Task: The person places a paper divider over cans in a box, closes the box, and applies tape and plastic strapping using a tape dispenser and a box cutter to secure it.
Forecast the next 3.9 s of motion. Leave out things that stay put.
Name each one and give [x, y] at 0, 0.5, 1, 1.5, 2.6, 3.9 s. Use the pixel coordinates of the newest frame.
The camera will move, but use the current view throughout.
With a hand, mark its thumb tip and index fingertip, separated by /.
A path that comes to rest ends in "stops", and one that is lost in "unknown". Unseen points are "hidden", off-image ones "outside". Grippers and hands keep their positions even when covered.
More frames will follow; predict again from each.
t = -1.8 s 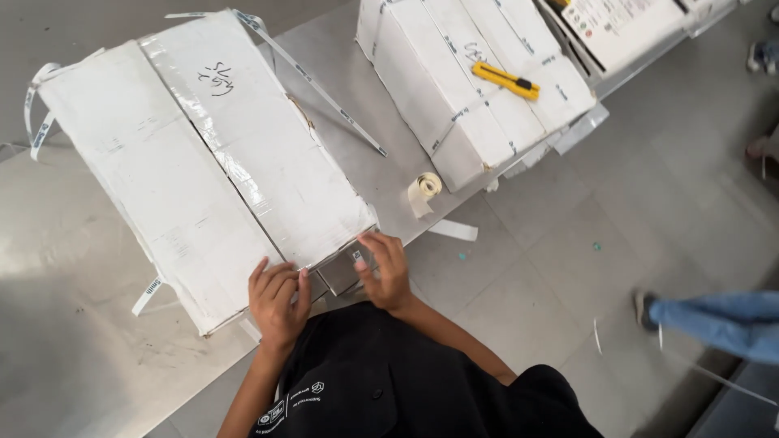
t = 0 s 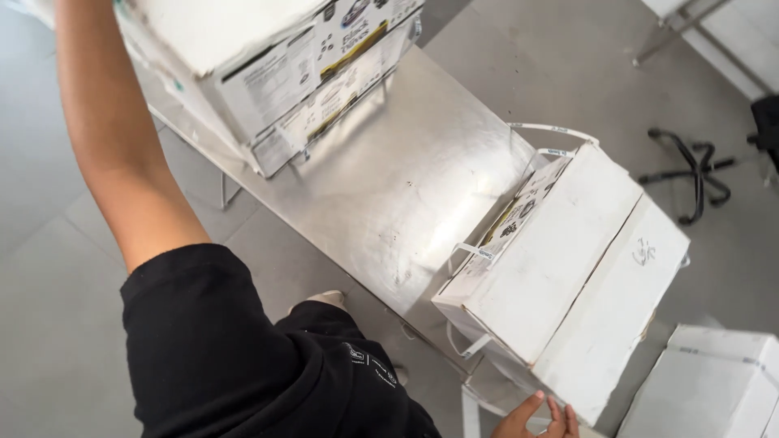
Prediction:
teal packing tape roll: hidden outside [407, 64] [475, 415] outside outside
right hand: [542, 398]/[547, 408] [524, 398]/[524, 406] [488, 326]/[496, 324] outside/[480, 410] outside outside

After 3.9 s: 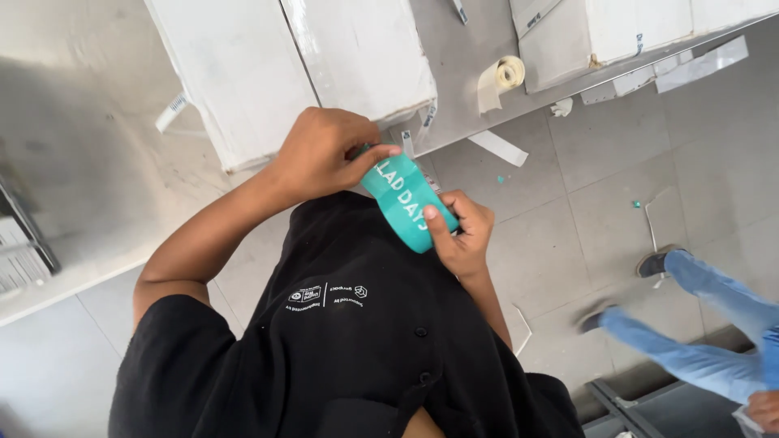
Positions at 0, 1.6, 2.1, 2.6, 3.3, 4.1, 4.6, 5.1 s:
teal packing tape roll: [420, 217] [379, 151] [357, 56] outside outside [308, 16] [338, 93] [367, 117]
right hand: [430, 206]/[437, 211] [362, 201]/[376, 180] [337, 81]/[341, 81] [280, 2]/[298, 8] [281, 4]/[299, 11] [297, 25]/[310, 40] [325, 101]/[332, 104] [355, 123]/[360, 127]

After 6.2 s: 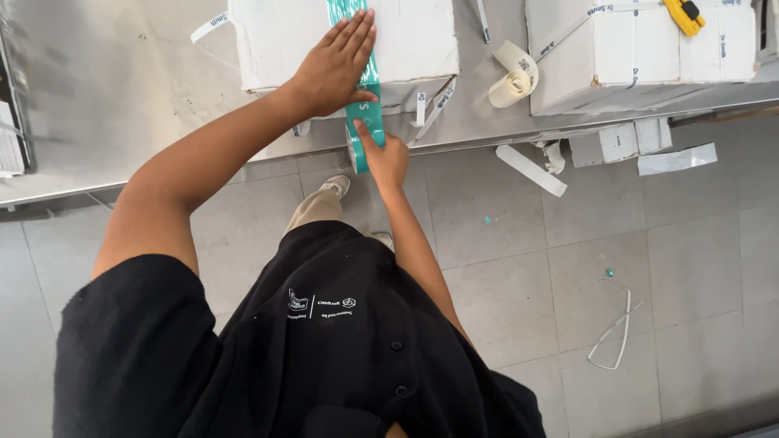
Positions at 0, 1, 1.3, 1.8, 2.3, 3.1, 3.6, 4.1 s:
teal packing tape roll: [365, 144] [362, 180] [347, 185] [330, 193] [347, 181] [355, 177] [359, 173] [359, 169]
yellow box cutter: [684, 15] [684, 15] [684, 15] [661, 2] outside [360, 137] [360, 136] [346, 132]
left hand: [379, 100]/[370, 25] [373, 183]/[364, 142] [357, 166]/[349, 156] [339, 172]/[336, 164] [355, 155]/[358, 157] [344, 141]/[361, 140] [351, 136]/[360, 154] [350, 133]/[361, 147]
right hand: [355, 123]/[364, 147] [433, 190]/[440, 184] [678, 53]/[696, 47] [681, 14]/[692, 12] [666, 20]/[679, 15] [386, 155]/[387, 135] [389, 151]/[389, 132] [383, 144]/[377, 122]

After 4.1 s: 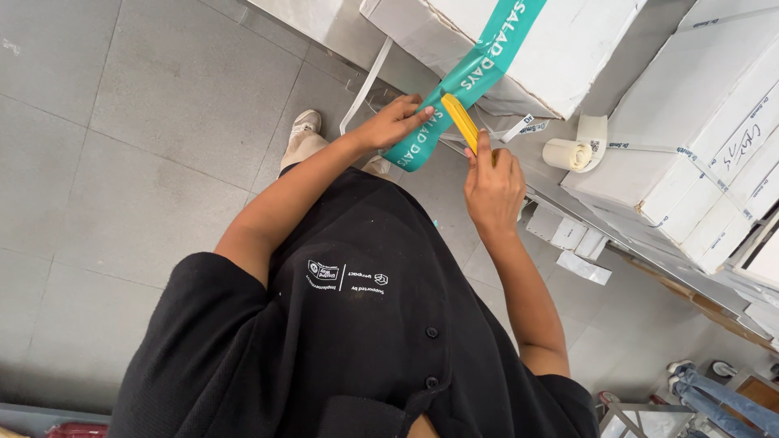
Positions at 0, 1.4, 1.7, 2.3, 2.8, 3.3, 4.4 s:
teal packing tape roll: [411, 146] [379, 151] [369, 156] [350, 155] [320, 147] [323, 131] [439, 179]
yellow box cutter: [464, 125] [531, 171] [639, 214] [701, 174] [711, 195] stops
left hand: [431, 111]/[423, 127] [380, 129]/[378, 136] [364, 127]/[361, 135] [339, 127]/[335, 145] [311, 116]/[309, 135] [318, 102]/[307, 121] [414, 164]/[429, 123]
right hand: [470, 151]/[482, 130] [512, 194]/[513, 180] [606, 230]/[599, 211] [689, 192]/[704, 194] [441, 71]/[436, 56] [425, 92]/[417, 82] [421, 188]/[420, 184]

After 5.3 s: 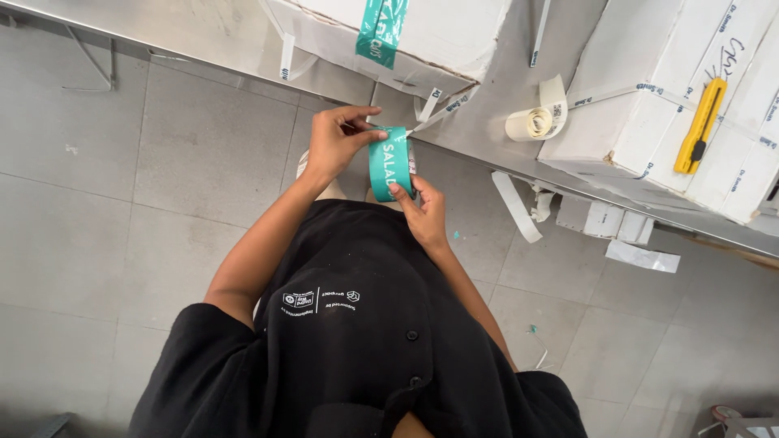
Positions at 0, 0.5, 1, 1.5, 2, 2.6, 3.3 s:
white cardboard box with cut straps: [389, 39] [389, 39] [389, 39] [389, 39] [389, 39] outside outside
teal packing tape roll: [392, 165] [395, 167] [424, 180] [603, 190] [719, 164] [713, 180] [713, 180]
left hand: [382, 136]/[379, 109] [385, 142]/[379, 132] [408, 157]/[405, 145] [436, 167]/[434, 155] [419, 176]/[420, 169] [260, 27]/[258, 23] outside
right hand: [392, 185]/[390, 180] [394, 185]/[395, 176] [417, 193]/[421, 187] [582, 202]/[592, 200] [684, 149]/[712, 148] [511, 103]/[534, 95] [524, 121]/[528, 120]

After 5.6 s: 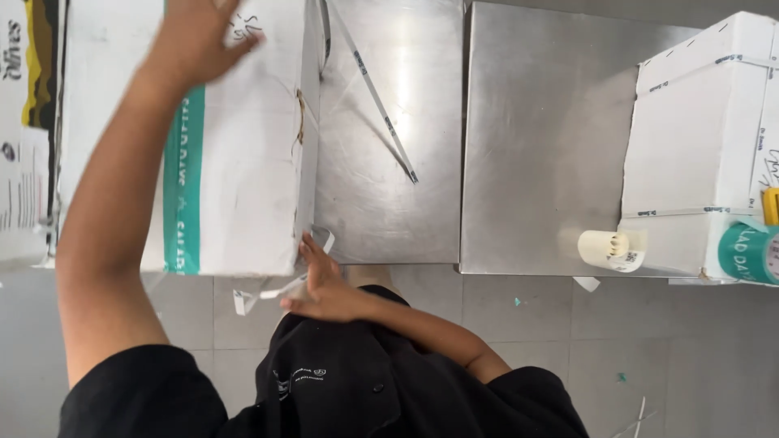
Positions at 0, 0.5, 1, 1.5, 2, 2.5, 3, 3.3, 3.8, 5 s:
white cardboard box with cut straps: [189, 134] [258, 214] stops
teal packing tape roll: [751, 253] [751, 253] [751, 253] outside outside outside outside outside [525, 217] [243, 181]
cream label roll: [605, 248] [605, 248] [605, 248] [605, 248] [605, 248] [654, 241] [584, 247] [549, 253] [225, 245] hidden
left hand: [257, 39]/[243, 4] [357, 284]/[359, 261] [466, 282]/[471, 269] [636, 304]/[652, 292] [638, 272]/[650, 258] [637, 252]/[647, 229] [608, 264]/[584, 221] [550, 265]/[559, 248] [251, 290]/[258, 266] unknown
right hand: [285, 304]/[306, 237] [454, 267]/[459, 247] [547, 283]/[562, 260] [760, 294]/outside outside [778, 268]/outside outside outside [515, 252]/[527, 240] [597, 223]/[636, 211]

